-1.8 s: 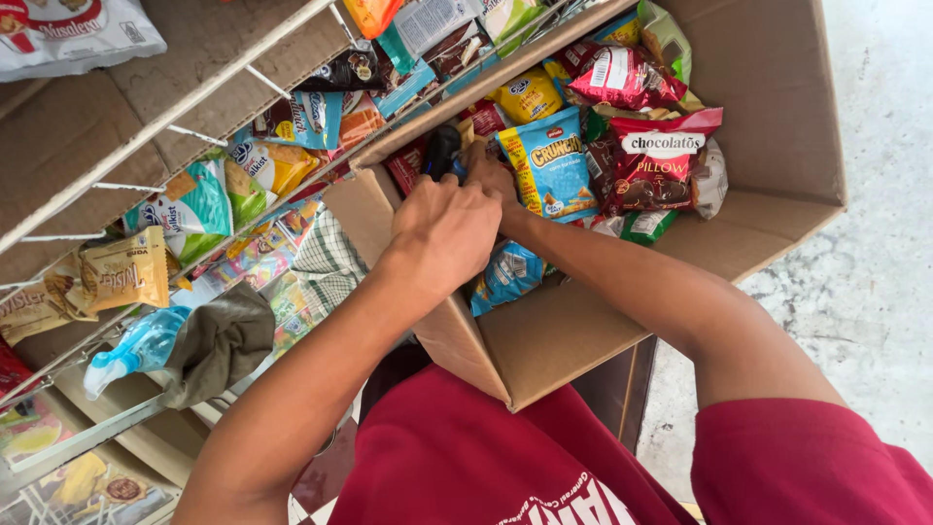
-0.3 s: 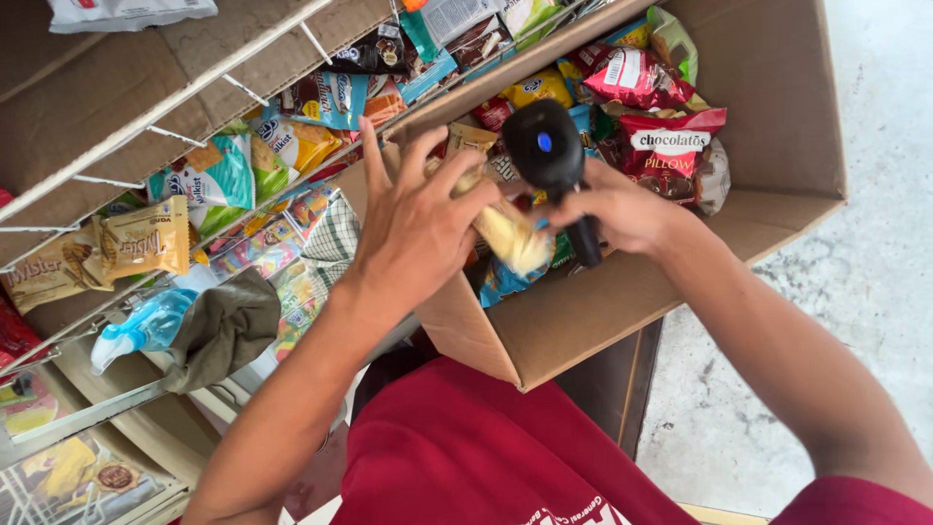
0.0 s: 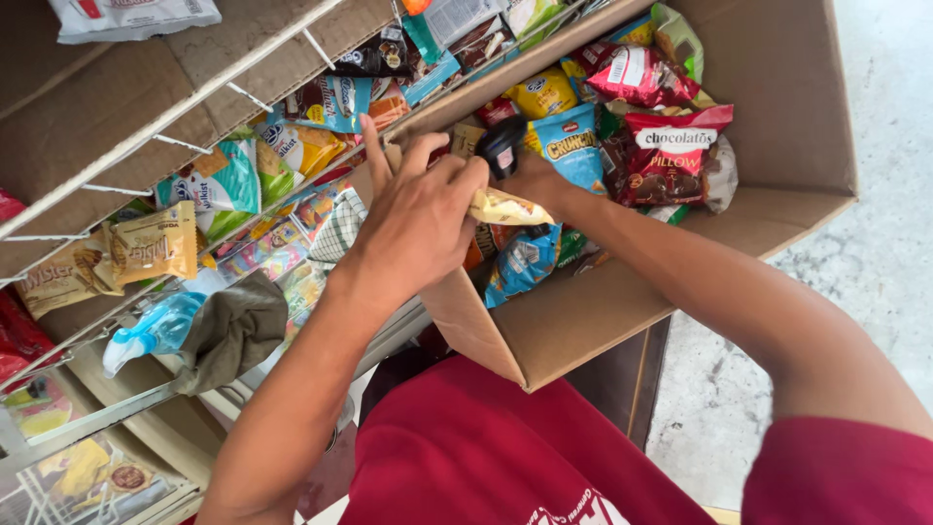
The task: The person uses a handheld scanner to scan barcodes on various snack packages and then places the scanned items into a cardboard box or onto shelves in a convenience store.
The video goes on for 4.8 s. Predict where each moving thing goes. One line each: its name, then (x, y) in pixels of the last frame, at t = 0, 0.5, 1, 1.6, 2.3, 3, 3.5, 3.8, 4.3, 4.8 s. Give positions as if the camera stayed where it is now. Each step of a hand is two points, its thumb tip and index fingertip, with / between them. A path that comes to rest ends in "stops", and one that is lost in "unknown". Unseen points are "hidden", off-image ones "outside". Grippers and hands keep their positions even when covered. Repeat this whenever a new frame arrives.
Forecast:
black handheld barcode scanner: (501, 146) (469, 142) (596, 132) (423, 274) (257, 404) (234, 455) (311, 351) (325, 324) (245, 437) (240, 417)
yellow Twister wafer packs: (507, 209) (512, 207) (504, 200) (331, 317) (232, 450) (270, 426) (257, 439) (263, 441) (255, 440) (268, 441)
red Twister wafer pack: hidden hidden (563, 190) (176, 476) outside outside (130, 514) (80, 490) stops
left hand: (468, 218)/(479, 179) (479, 218)/(480, 190) (484, 211)/(486, 194) (300, 382)/(229, 342) (193, 513)/(153, 484) (231, 490)/(236, 437) (213, 504)/(206, 454) (223, 505)/(215, 455) (232, 506)/(182, 466) outside/(170, 481)
right hand: (484, 186)/(497, 169) (453, 200)/(460, 181) (577, 209)/(572, 170) (414, 387)/(399, 265) (266, 467)/(261, 411) (238, 516)/(241, 469) (291, 389)/(305, 363) (305, 348)/(309, 324) (229, 479)/(233, 458) (236, 461)/(234, 432)

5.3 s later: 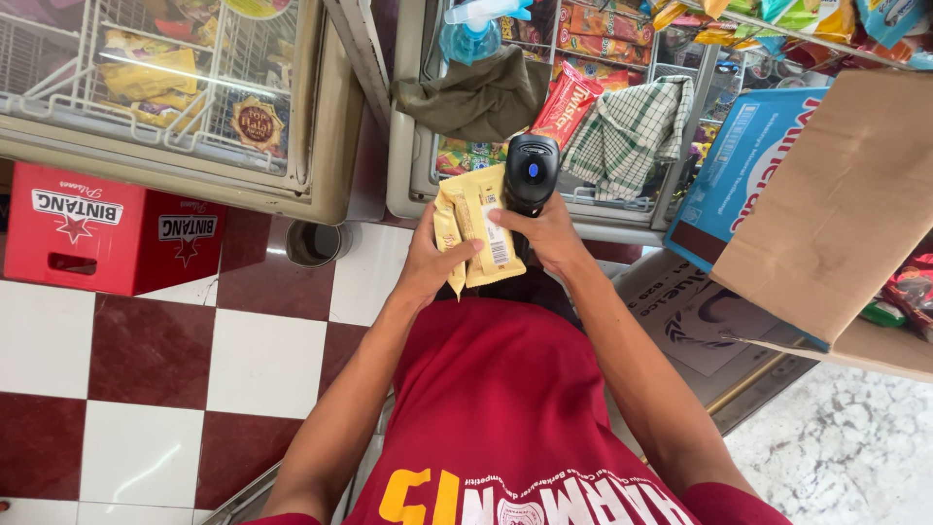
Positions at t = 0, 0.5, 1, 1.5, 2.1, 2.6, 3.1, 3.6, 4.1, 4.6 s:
black handheld barcode scanner: (531, 175) (525, 210) (483, 235) (537, 179) (540, 187) (521, 192) (476, 234) (496, 219) (571, 161) (616, 82)
yellow Twister wafer packs: (478, 227) (422, 183) (428, 178) (449, 199) (463, 190) (435, 183) (410, 171) (422, 172) (506, 169) (538, 96)
left hand: (478, 242)/(461, 196) (428, 200)/(412, 175) (435, 196)/(428, 182) (458, 222)/(447, 186) (439, 203)/(437, 177) (435, 197)/(431, 179) (410, 185)/(404, 175) (427, 193)/(421, 169) (497, 216)/(512, 177) (512, 208)/(502, 57)
right hand: (491, 215)/(496, 190) (490, 233)/(492, 229) (450, 254)/(451, 251) (497, 199)/(501, 182) (499, 208)/(510, 206) (487, 219)/(495, 201) (450, 257)/(457, 253) (457, 247)/(461, 236) (544, 175)/(540, 145) (567, 115)/(579, 65)

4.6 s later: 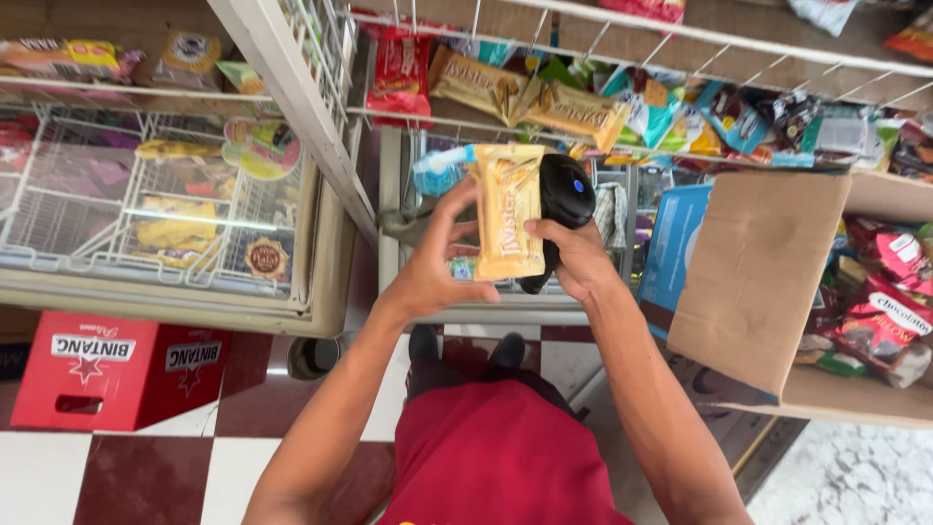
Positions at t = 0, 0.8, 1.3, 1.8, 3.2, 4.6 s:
black handheld barcode scanner: (564, 197) (548, 142) (547, 104) (563, 147) (589, 253) (558, 274)
yellow Twister wafer packs: (509, 211) (452, 101) (471, 80) (472, 108) stops
red Twister wafer pack: (513, 222) (513, 222) (513, 222) (513, 222) (541, 233) (522, 217)
left hand: (497, 294)/(478, 188) (440, 121)/(387, 91) (442, 107)/(420, 59) (454, 164)/(443, 134) (520, 263)/(527, 245) (524, 249)/(518, 240)
right hand: (532, 223)/(536, 188) (506, 146)/(513, 136) (506, 119)/(516, 104) (516, 162)/(527, 146) (575, 252)/(573, 252) (534, 285)/(536, 285)

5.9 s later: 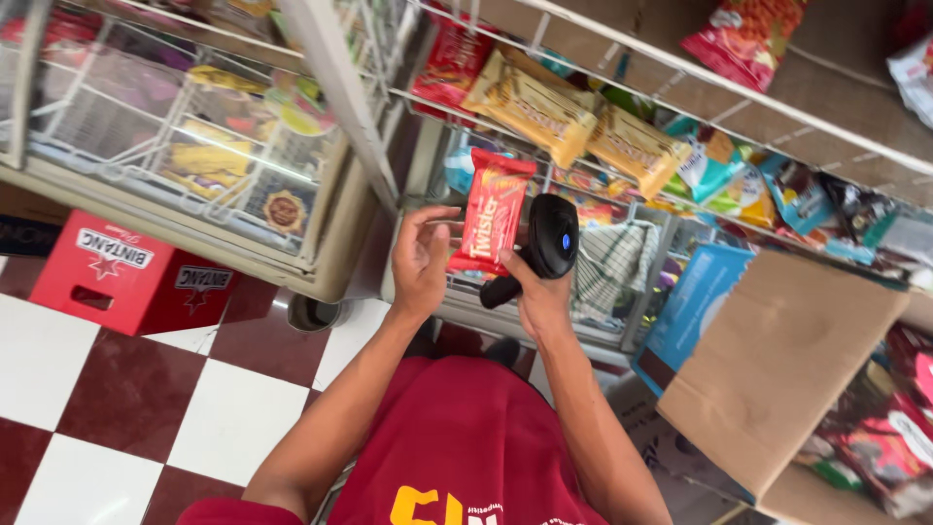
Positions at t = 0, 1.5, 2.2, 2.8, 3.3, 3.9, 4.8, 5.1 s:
black handheld barcode scanner: (548, 239) (672, 279) outside (750, 407) (741, 405) (872, 407) outside (822, 371)
red Twister wafer pack: (491, 211) (414, 83) stops
blue Crunchy snack bag: hidden hidden (770, 418) (770, 418) (761, 414) (870, 408) (930, 398) (730, 328)
left hand: (447, 228)/(448, 209) (617, 258)/(632, 257) (819, 413)/(824, 387) (816, 407)/(829, 379) (823, 405)/(844, 376) (907, 418)/outside (793, 405)/(824, 310) (683, 330)/(684, 288)
right hand: (502, 257)/(521, 227) (630, 282)/(661, 273) outside (763, 437)/(759, 397) (747, 433)/(747, 396) (841, 439)/(852, 420) (915, 419)/outside (747, 345)/(800, 346)

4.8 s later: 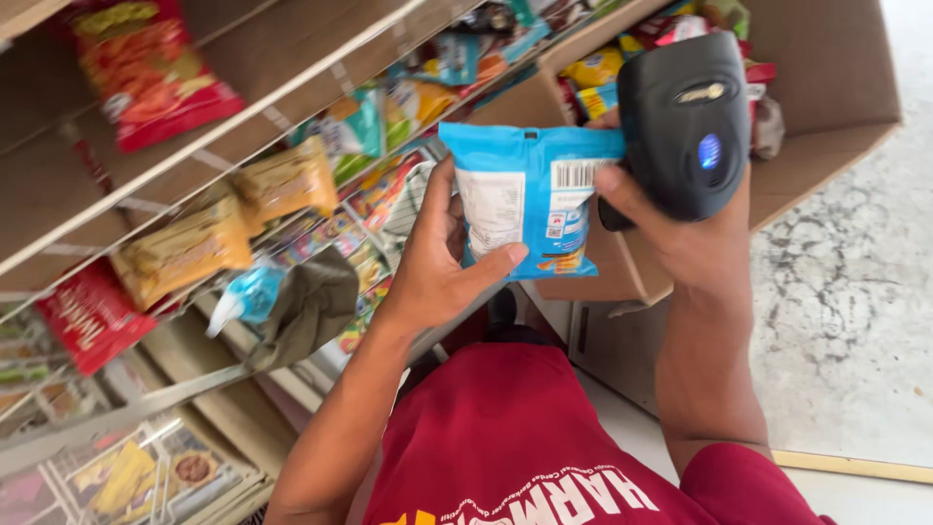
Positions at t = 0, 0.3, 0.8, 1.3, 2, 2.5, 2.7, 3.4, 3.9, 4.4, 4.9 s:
black handheld barcode scanner: (682, 128) (507, 210) (503, 265) (525, 268) (493, 304) (548, 270) (543, 257) (653, 201) hidden hidden hidden
blue Crunchy snack bag: (528, 200) (382, 284) (396, 305) (413, 264) (432, 251) (444, 272) (444, 269) (506, 165) hidden hidden hidden
left hand: (523, 250)/(480, 144) (414, 272)/(398, 226) (414, 294)/(407, 262) (424, 264)/(409, 236) (443, 255)/(427, 228) (434, 292)/(438, 265) (447, 310)/(453, 295) (454, 236)/(466, 160) unknown
right hand: (599, 173)/(631, 108) (446, 247)/(480, 203) (445, 283)/(464, 277) (477, 280)/(493, 263) (455, 330)/(469, 317) (515, 276)/(517, 249) (534, 269)/(525, 236) (554, 216)/(616, 156) unknown

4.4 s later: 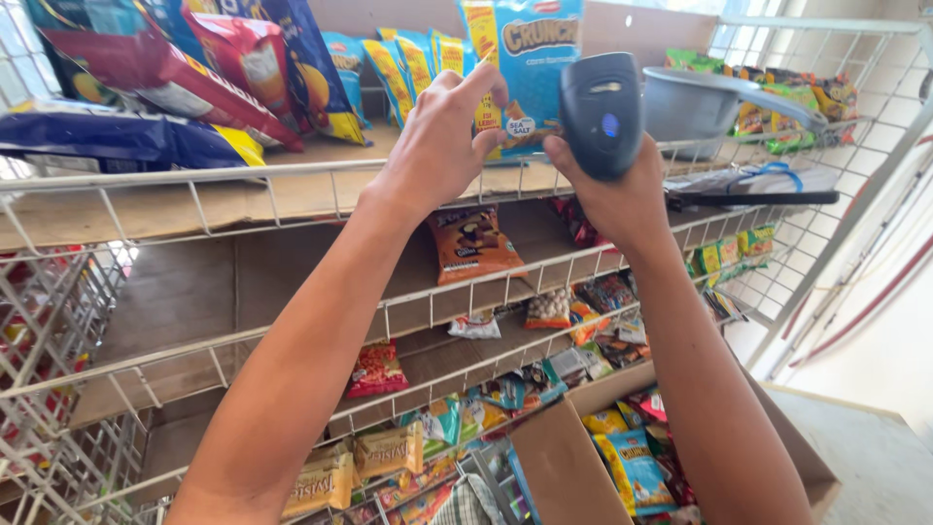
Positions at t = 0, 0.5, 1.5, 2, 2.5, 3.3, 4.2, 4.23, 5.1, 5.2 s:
black handheld barcode scanner: (601, 115) (537, 138) (662, 259) (712, 411) (637, 472) (669, 407) (593, 457) (589, 454) (566, 523) (567, 524)
blue Crunchy snack bag: (522, 73) (506, 85) (513, 125) hidden hidden hidden hidden hidden hidden hidden
blue Crunchy snack bag: (636, 471) (636, 471) (636, 471) (636, 471) (636, 471) (647, 426) (531, 464) (526, 466) (501, 516) (503, 515)
left hand: (502, 139)/(500, 93) (497, 135)/(480, 121) (618, 280)/(612, 239) (646, 464)/(645, 438) (639, 487)/(619, 473) (654, 433)/(650, 425) (539, 491)/(518, 460) (533, 494)/(513, 463) outside/(485, 486) outside/(492, 492)
right hand: (553, 142)/(568, 121) (507, 176)/(521, 143) (630, 287)/(634, 264) (703, 438)/(716, 421) (645, 498)/(647, 479) (664, 431)/(663, 423) (577, 495)/(580, 472) (570, 492)/(574, 469) outside/(533, 518) outside/(535, 517)

